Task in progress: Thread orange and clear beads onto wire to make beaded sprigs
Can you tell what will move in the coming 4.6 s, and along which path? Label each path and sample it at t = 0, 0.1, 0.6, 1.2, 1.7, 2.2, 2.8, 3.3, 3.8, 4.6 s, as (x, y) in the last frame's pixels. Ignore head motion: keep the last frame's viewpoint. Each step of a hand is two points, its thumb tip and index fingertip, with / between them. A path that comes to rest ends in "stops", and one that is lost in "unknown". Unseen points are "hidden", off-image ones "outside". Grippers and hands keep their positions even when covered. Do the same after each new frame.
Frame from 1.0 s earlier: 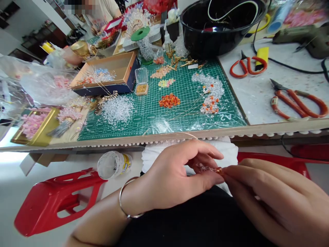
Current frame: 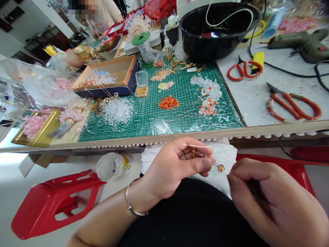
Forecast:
left hand: (222, 168)/(209, 157) (221, 168)/(210, 157) (219, 161)/(209, 154) (218, 159)/(209, 155) (217, 159)/(208, 153) (212, 155)/(208, 150) (217, 161)/(209, 154) (216, 159)/(207, 154) (211, 153)/(207, 151) (213, 154)/(203, 151)
right hand: (231, 176)/(235, 185) (232, 176)/(236, 184) (220, 174)/(232, 179) (225, 175)/(229, 183) (225, 172)/(227, 178) (218, 170)/(219, 175) (221, 168)/(223, 175) (220, 165)/(219, 167) (216, 164)/(214, 166) (213, 165)/(213, 161)

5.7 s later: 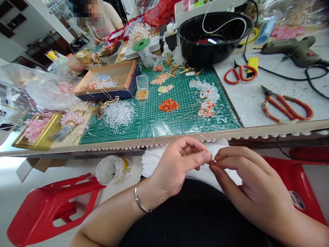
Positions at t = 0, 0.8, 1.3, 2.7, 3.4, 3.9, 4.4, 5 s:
orange and clear beaded wire sprig: (211, 161) (215, 177) (215, 181) (218, 182) (222, 191) (218, 187) (206, 158) (225, 161)
left hand: (217, 158)/(204, 153) (227, 176)/(209, 165) (229, 181)/(209, 168) (230, 178)/(212, 168) (239, 192)/(216, 174) (236, 185)/(216, 174) (210, 149)/(201, 152) (216, 163)/(212, 162)
right hand: (214, 167)/(215, 170) (214, 169)/(221, 173) (216, 173)/(223, 173) (254, 182)/(236, 180) (236, 175)/(223, 173) (228, 166)/(226, 170) (238, 156)/(239, 140) (225, 157)/(222, 156)

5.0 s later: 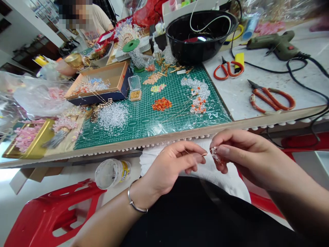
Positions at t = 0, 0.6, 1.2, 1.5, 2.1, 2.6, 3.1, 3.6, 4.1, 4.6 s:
orange and clear beaded wire sprig: (215, 154) (219, 163) (215, 147) (225, 139) (222, 156) (218, 137) (213, 140) (214, 159) (215, 153) (215, 155)
left hand: (206, 156)/(204, 155) (218, 175)/(216, 184) (204, 183)/(218, 188) (179, 156)/(196, 136) (214, 164)/(213, 167) (221, 143)/(217, 149) (211, 143)/(211, 148) (219, 163)/(218, 167) (215, 152)/(213, 157) (217, 161)/(210, 165)
right hand: (215, 149)/(212, 149) (216, 164)/(213, 164) (211, 147)/(209, 147) (221, 140)/(215, 138) (217, 157)/(199, 145) (220, 141)/(211, 131) (216, 144)/(217, 151) (219, 153)/(219, 162) (223, 152)/(221, 159) (217, 154)/(216, 162)

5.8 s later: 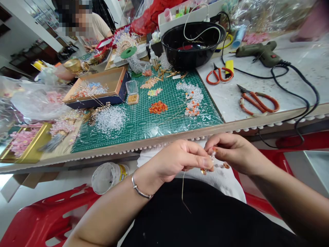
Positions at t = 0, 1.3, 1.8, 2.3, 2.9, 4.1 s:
orange and clear beaded wire sprig: (214, 160) (205, 153) (203, 156) (202, 158) (204, 152) (207, 172)
left hand: (217, 167)/(211, 169) (199, 155)/(196, 159) unknown
right hand: (207, 149)/(205, 155) (201, 160)/(192, 162) unknown

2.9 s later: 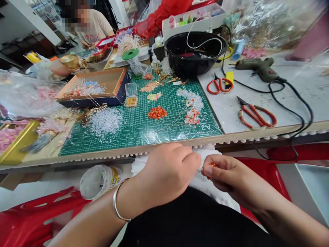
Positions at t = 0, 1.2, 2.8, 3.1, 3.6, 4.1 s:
orange and clear beaded wire sprig: (206, 167) (208, 190) hidden (206, 175) (208, 183) (210, 182)
left hand: (198, 165)/(193, 170) (202, 178)/(199, 181) (212, 176)/(208, 179) (197, 181)/(199, 183) (197, 179)/(202, 180) (192, 182)/(202, 183)
right hand: (203, 167)/(210, 177) (209, 188)/(214, 196) (204, 184)/(215, 190) (207, 176)/(209, 184) (207, 175)/(211, 188) (209, 168)/(212, 186)

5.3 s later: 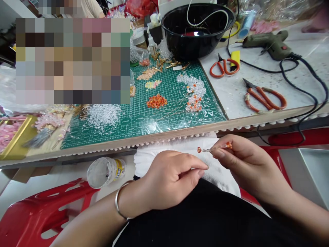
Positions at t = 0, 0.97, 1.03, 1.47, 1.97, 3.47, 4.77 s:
orange and clear beaded wire sprig: (212, 149) (201, 152) (199, 148) (181, 146) (160, 154) (80, 101) (147, 123)
left hand: (201, 171)/(208, 173) (202, 156)/(200, 167) (198, 151)/(201, 160) (181, 148)/(189, 154) (157, 156)/(162, 165) (79, 104)/(86, 104) (154, 122)/(156, 130)
right hand: (212, 151)/(216, 159) (207, 142)/(206, 147) (206, 141)/(204, 142) (186, 154)/(186, 153) (153, 135)/(149, 132) (107, 91)/(111, 90) (183, 145)/(186, 145)

